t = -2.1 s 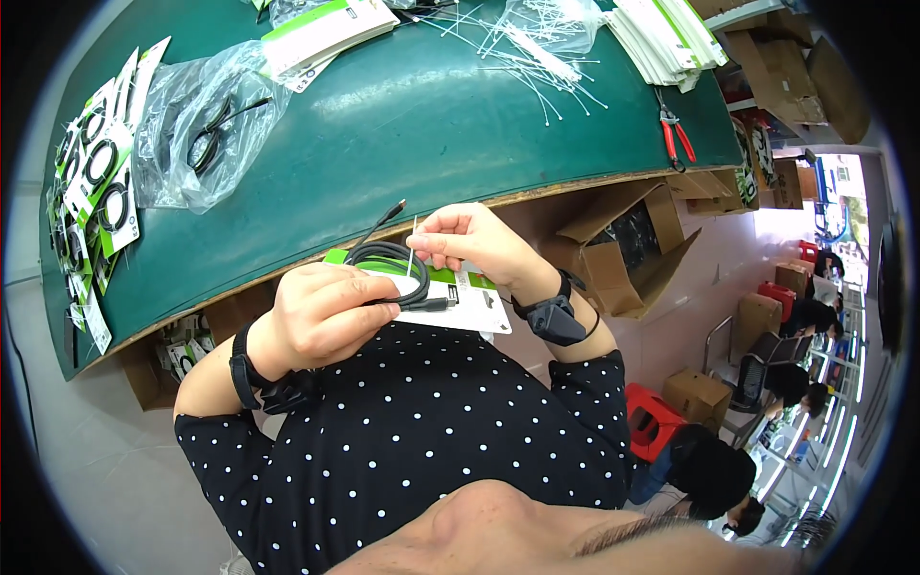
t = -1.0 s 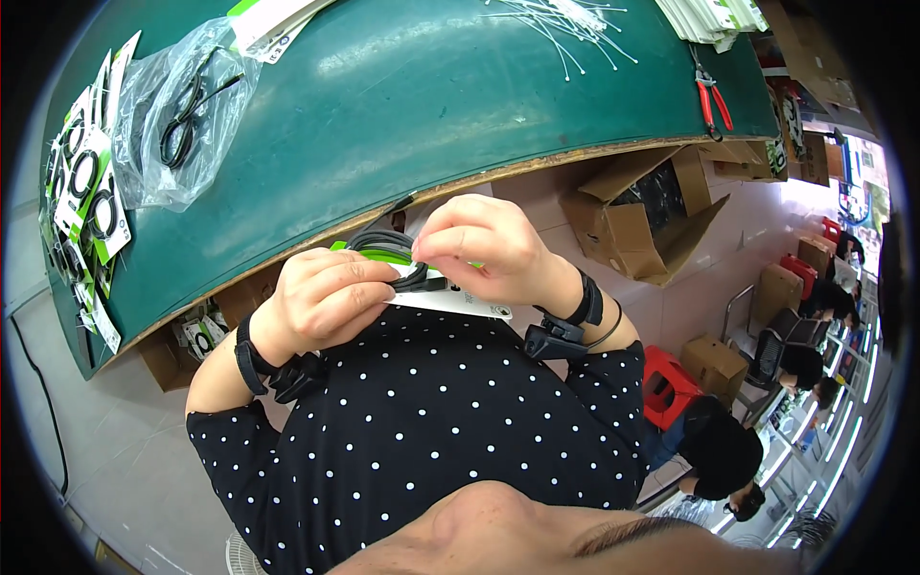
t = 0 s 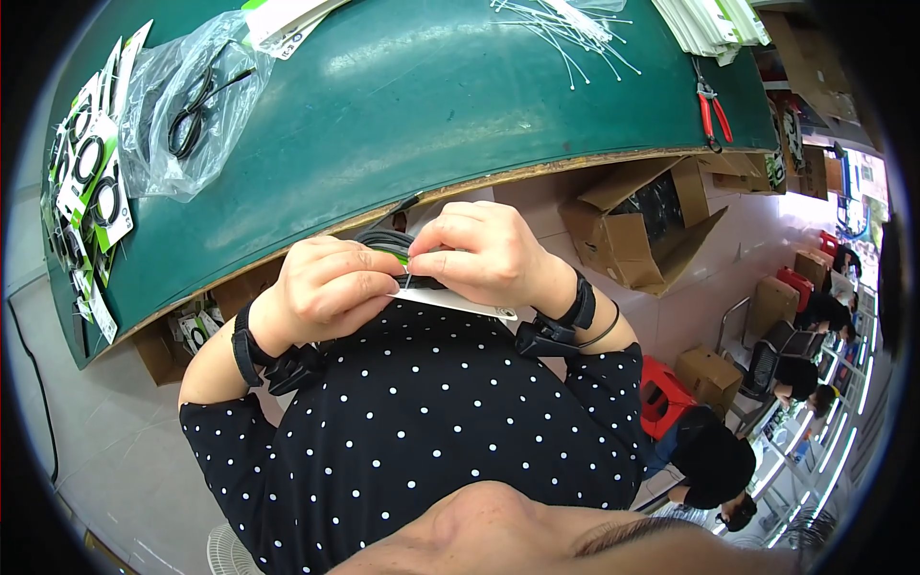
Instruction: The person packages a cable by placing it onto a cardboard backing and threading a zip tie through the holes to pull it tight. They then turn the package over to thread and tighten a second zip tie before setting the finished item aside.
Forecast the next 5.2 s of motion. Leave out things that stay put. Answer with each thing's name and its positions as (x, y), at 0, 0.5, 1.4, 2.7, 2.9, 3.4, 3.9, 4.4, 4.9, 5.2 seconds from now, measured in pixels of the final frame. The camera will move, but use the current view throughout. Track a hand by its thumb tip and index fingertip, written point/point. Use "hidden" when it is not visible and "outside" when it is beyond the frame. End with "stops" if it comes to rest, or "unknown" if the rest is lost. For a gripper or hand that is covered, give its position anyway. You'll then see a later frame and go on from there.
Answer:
green and white cardboard backing card: (424, 287) (428, 285) (387, 173) (374, 173) (376, 196) (378, 214) (380, 219) (378, 222) (385, 220) (386, 203)
coiled black cable: (385, 250) (396, 247) (338, 169) (328, 172) (338, 199) (366, 211) (372, 217) (375, 219) (378, 228) (371, 215)
white zip tie: (408, 275) (407, 281) (346, 189) (366, 209) (375, 247) (384, 244) (393, 240) (392, 243) (405, 239) hidden
left hand: (385, 289)/(389, 282) (391, 284)/(389, 275) (335, 209)/(323, 205) (334, 209)/(328, 210) (344, 240)/(345, 233) (369, 259)/(370, 243) (355, 206)/(351, 178) (355, 207)/(354, 182) (360, 225)/(354, 187) (369, 222)/(363, 189)
right hand: (430, 268)/(421, 267) (428, 267)/(423, 263) (467, 187)/(470, 173) (396, 232)/(383, 221) (456, 193)/(443, 177) (382, 194)/(380, 176) (391, 196)/(385, 180) (388, 195)/(380, 183) (391, 203)/(375, 193) (389, 203)/(375, 185)

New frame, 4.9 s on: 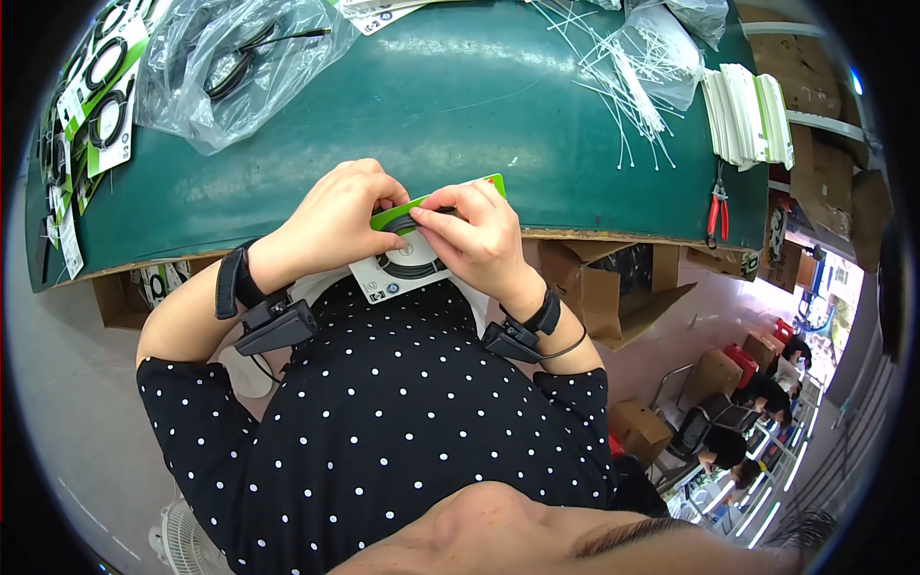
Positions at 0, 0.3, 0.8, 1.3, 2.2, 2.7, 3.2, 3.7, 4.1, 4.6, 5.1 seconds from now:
green and white cardboard backing card: (420, 241) (433, 229) (434, 248) (440, 245) (449, 248) (454, 259) (454, 273) (459, 283) (479, 301) stops
coiled black cable: (411, 247) (415, 237) (419, 257) (418, 258) (428, 261) (435, 268) (437, 280) (437, 287) (445, 292) (455, 300) (466, 308)
white zip tie: hidden hidden hidden hidden (611, 109) (602, 143) (603, 142) (600, 186) (499, 233) (501, 233) (478, 280)
left hand: (392, 238)/(396, 198) (410, 242)/(408, 205) (417, 260)/(417, 221) (412, 260)/(415, 228) (415, 262)/(410, 235) (409, 272)/(411, 246) (415, 287)/(418, 262) (418, 292)/(428, 271) (424, 309)/(437, 310) (425, 312)/(436, 317) (440, 302)/(444, 280)
right hand: (429, 226)/(421, 214) (435, 229)/(434, 212) (446, 251)/(448, 237) (446, 260)/(443, 248) (615, 115)/(621, 110) (620, 130)/(612, 124) (620, 133)/(610, 128) (609, 181)/(612, 169) (503, 271)/(496, 266) (501, 283)/(494, 276) (480, 281)/(479, 273)

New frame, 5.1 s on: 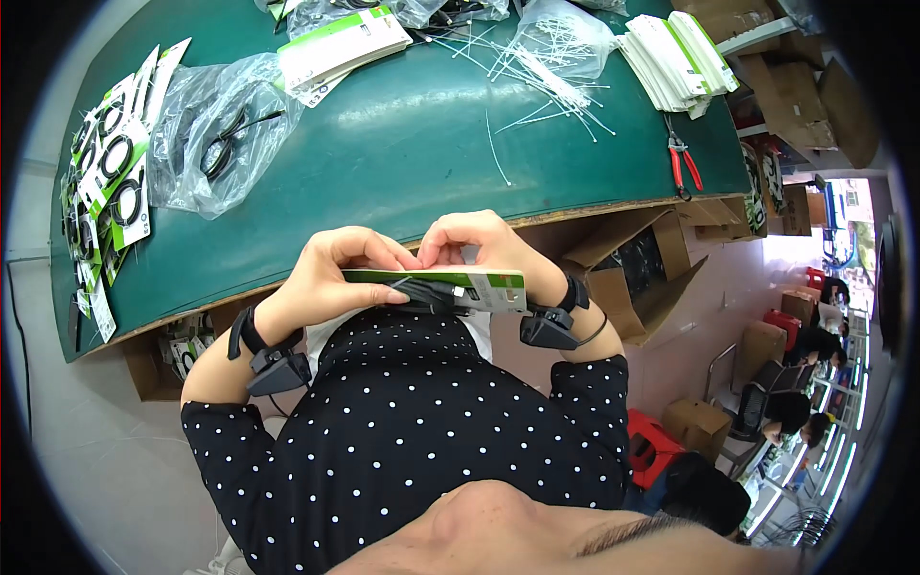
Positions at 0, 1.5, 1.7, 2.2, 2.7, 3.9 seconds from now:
green and white cardboard backing card: (434, 286) (385, 217) (379, 215) (380, 218) (404, 246) (408, 273)
coiled black cable: (420, 296) (381, 277) (376, 278) (381, 270) (385, 262) (407, 278)
white zip tie: (430, 273) (374, 230) (377, 245) (376, 256) (402, 243) (398, 237)
left hand: (397, 296)/(393, 275) (361, 262)/(363, 260) (355, 256)/(356, 254) (358, 256)/(359, 255) (376, 248)/(371, 231) (393, 253)/(394, 245)
right hand: (430, 273)/(430, 268) (395, 272)/(387, 267) (393, 288)/(389, 282) (397, 312)/(397, 306) (416, 276)/(416, 265) (415, 250)/(413, 246)

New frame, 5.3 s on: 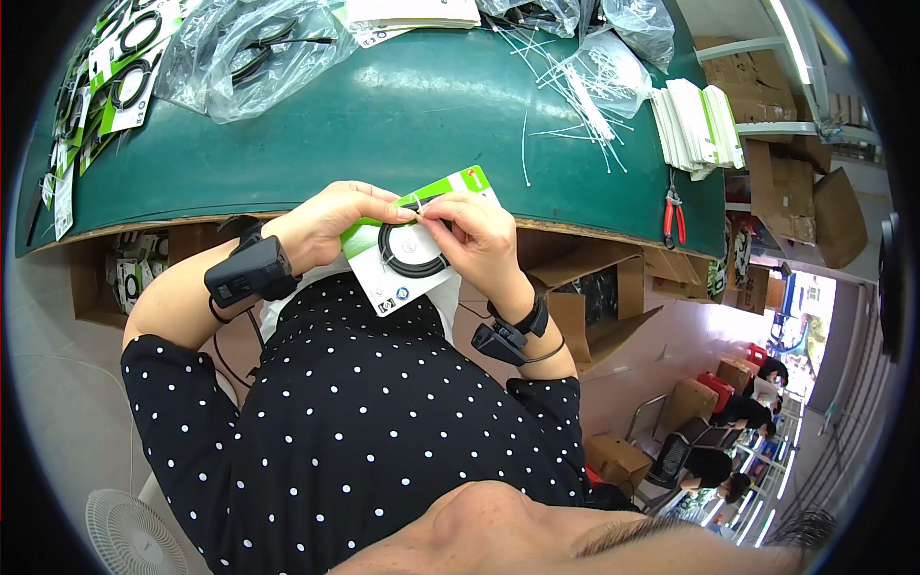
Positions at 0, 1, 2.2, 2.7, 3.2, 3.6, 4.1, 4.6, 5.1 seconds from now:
green and white cardboard backing card: (417, 241) (419, 233) (443, 183) (429, 184) (427, 176) (419, 155) (422, 155) (423, 154) (423, 164)
white zip tie: (417, 204) (423, 198) (420, 154) (416, 126) (406, 121) (395, 107) (369, 210) (366, 211) (377, 224)
left hand: (407, 213)/(411, 209) (406, 215)/(404, 200) (389, 219)/(395, 204) (378, 228)/(389, 225) (374, 216)/(384, 215) (368, 196)/(375, 193) (362, 198)/(365, 191) (362, 195)/(357, 188) (366, 204)/(361, 205)
right hand: (429, 219)/(429, 212) (431, 218)/(437, 210) (421, 240)/(421, 225) (408, 236)/(408, 207) (415, 214)/(412, 194) (435, 219)/(427, 207) (385, 222)/(381, 202) (388, 209)/(388, 186) (393, 220)/(403, 186)

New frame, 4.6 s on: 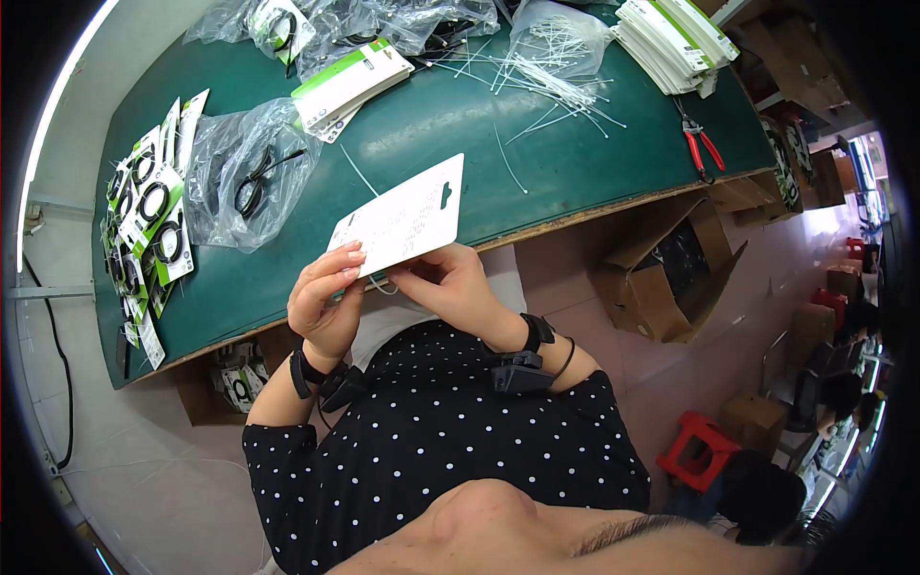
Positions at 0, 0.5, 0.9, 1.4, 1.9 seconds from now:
green and white cardboard backing card: (398, 220) (400, 229) (400, 229) (386, 197) (370, 197)
white zip tie: (377, 283) (387, 292) (371, 188) (354, 257) (342, 240)
left hand: (366, 273)/(353, 272) (371, 279)/(360, 285) (369, 281)/(360, 284) (353, 257)/(335, 247) (338, 241)/(329, 220)
right hand: (394, 275)/(387, 255) (400, 283)/(394, 253) (400, 292)/(392, 270) (387, 269)/(385, 258) (360, 243)/(367, 236)

